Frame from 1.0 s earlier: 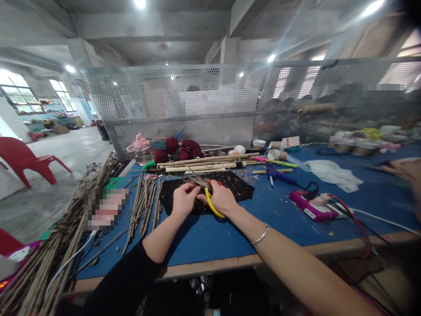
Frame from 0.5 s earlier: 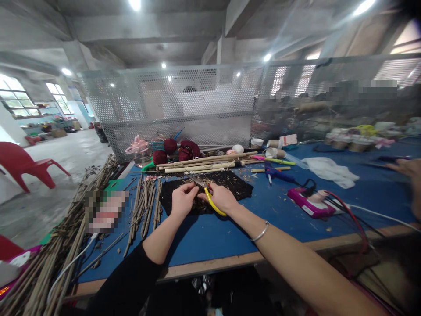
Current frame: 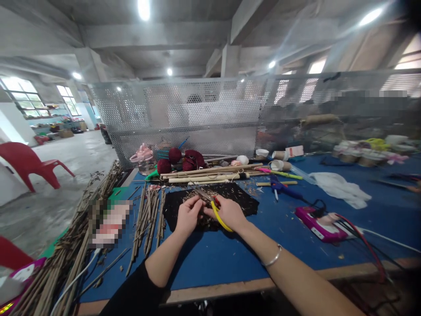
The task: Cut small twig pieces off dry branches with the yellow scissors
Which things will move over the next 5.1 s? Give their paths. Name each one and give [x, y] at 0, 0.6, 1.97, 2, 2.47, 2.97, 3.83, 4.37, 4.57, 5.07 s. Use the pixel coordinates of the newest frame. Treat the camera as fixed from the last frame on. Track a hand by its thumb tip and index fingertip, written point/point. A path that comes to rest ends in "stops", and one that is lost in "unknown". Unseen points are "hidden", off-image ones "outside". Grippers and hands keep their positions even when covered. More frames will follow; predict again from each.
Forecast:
left hand: [203, 200]/[204, 197] [204, 202]/[207, 205] [205, 204]/[207, 209] [205, 204]/[207, 209] [202, 203]/[204, 210] unknown
right hand: [206, 210]/[214, 205] [205, 218]/[214, 203] [204, 220]/[214, 208] [204, 220]/[214, 208] [202, 217]/[213, 210] [204, 213]/[215, 210] [203, 217]/[213, 209] [204, 212]/[214, 212] [205, 212]/[215, 212] [204, 217]/[213, 206]

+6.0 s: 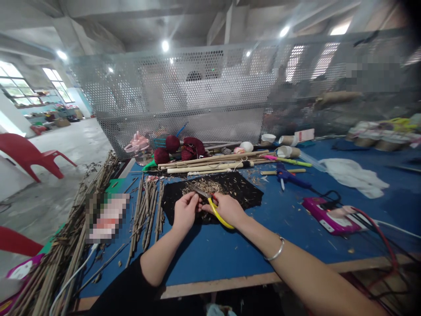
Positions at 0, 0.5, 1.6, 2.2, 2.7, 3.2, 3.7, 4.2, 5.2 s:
yellow and red handled scissors: [212, 203] [223, 193] [237, 175] [240, 170] [242, 167] [239, 174] [232, 176] [223, 174] [242, 178]
left hand: [200, 195]/[201, 197] [191, 191]/[194, 194] [208, 203]/[209, 214] [194, 194]/[199, 202] stops
right hand: [203, 207]/[215, 205] [213, 194]/[221, 208] [228, 185]/[230, 186] unknown

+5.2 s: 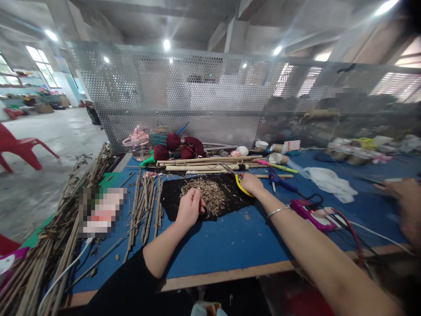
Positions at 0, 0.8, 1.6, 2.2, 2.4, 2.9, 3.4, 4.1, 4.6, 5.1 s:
yellow and red handled scissors: [238, 179] hidden [217, 198] [217, 203] stops
left hand: [200, 191]/[203, 201] [201, 192]/[203, 201] [205, 192]/[205, 191] [208, 196]/[210, 196] [209, 196]/[211, 196] [208, 195]/[210, 197] [207, 194]/[207, 197] [207, 195]/[208, 198] [207, 196]/[210, 202] [205, 194]/[207, 201]

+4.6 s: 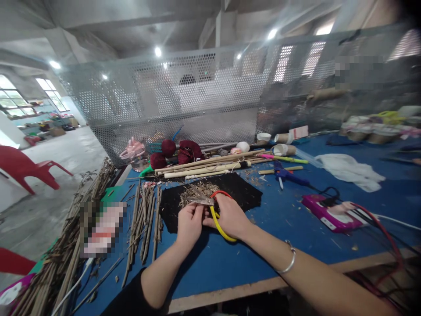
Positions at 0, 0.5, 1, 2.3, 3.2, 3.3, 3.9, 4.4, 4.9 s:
left hand: [203, 204]/[208, 209] [201, 202]/[205, 209] [200, 201]/[203, 208] [200, 204]/[206, 209] [199, 203]/[202, 212] [198, 202]/[201, 211] [198, 202]/[200, 213] [198, 203]/[203, 206] [198, 202]/[200, 213]
right hand: [205, 220]/[215, 206] [206, 216]/[217, 209] [207, 213]/[218, 211] [205, 223]/[214, 208] [207, 213]/[218, 213] [208, 213]/[219, 214] [207, 224]/[216, 208] [206, 221]/[216, 212] [208, 216]/[220, 216]

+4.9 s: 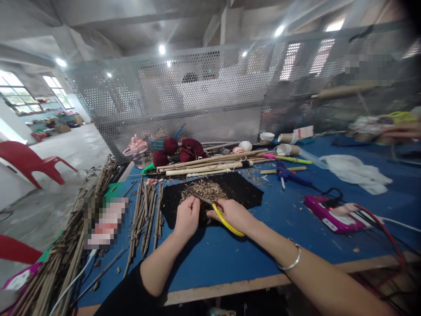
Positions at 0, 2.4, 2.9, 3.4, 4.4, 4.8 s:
yellow and red handled scissors: [217, 210] hidden [243, 189] [247, 190] [237, 194] [236, 196]
long thin dry branch: hidden [164, 278] [187, 216] [196, 208] [178, 201] [192, 208]
left hand: [198, 199]/[200, 210] [137, 236]/[135, 219] [147, 234]/[150, 233] [166, 215]/[168, 215] [195, 203]/[198, 205] [199, 205]/[202, 210]

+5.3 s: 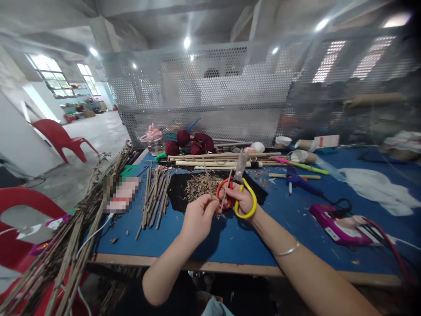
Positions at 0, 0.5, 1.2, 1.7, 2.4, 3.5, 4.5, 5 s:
yellow and red handled scissors: [237, 186] [238, 181] [227, 174] [230, 179] [227, 180] [226, 191] [221, 199] [222, 200]
long thin dry branch: [219, 203] [189, 154] [208, 210] [223, 217] [214, 218] [186, 210] [206, 216] [206, 215]
thin dry twig length: hidden [228, 192] hidden hidden hidden [233, 185] stops
left hand: [216, 200]/[220, 205] [202, 166]/[203, 168] [207, 191]/[213, 189] [214, 199]/[222, 196] [216, 191]/[215, 199] [205, 185]/[203, 190] [207, 187]/[210, 191] [208, 187]/[207, 190]
right hand: [224, 188]/[224, 189] [223, 188]/[228, 190] [211, 173]/[214, 180] [213, 183]/[220, 182] [210, 185]/[217, 183] [216, 196]/[233, 202] [209, 202]/[220, 197] [211, 201]/[222, 203]

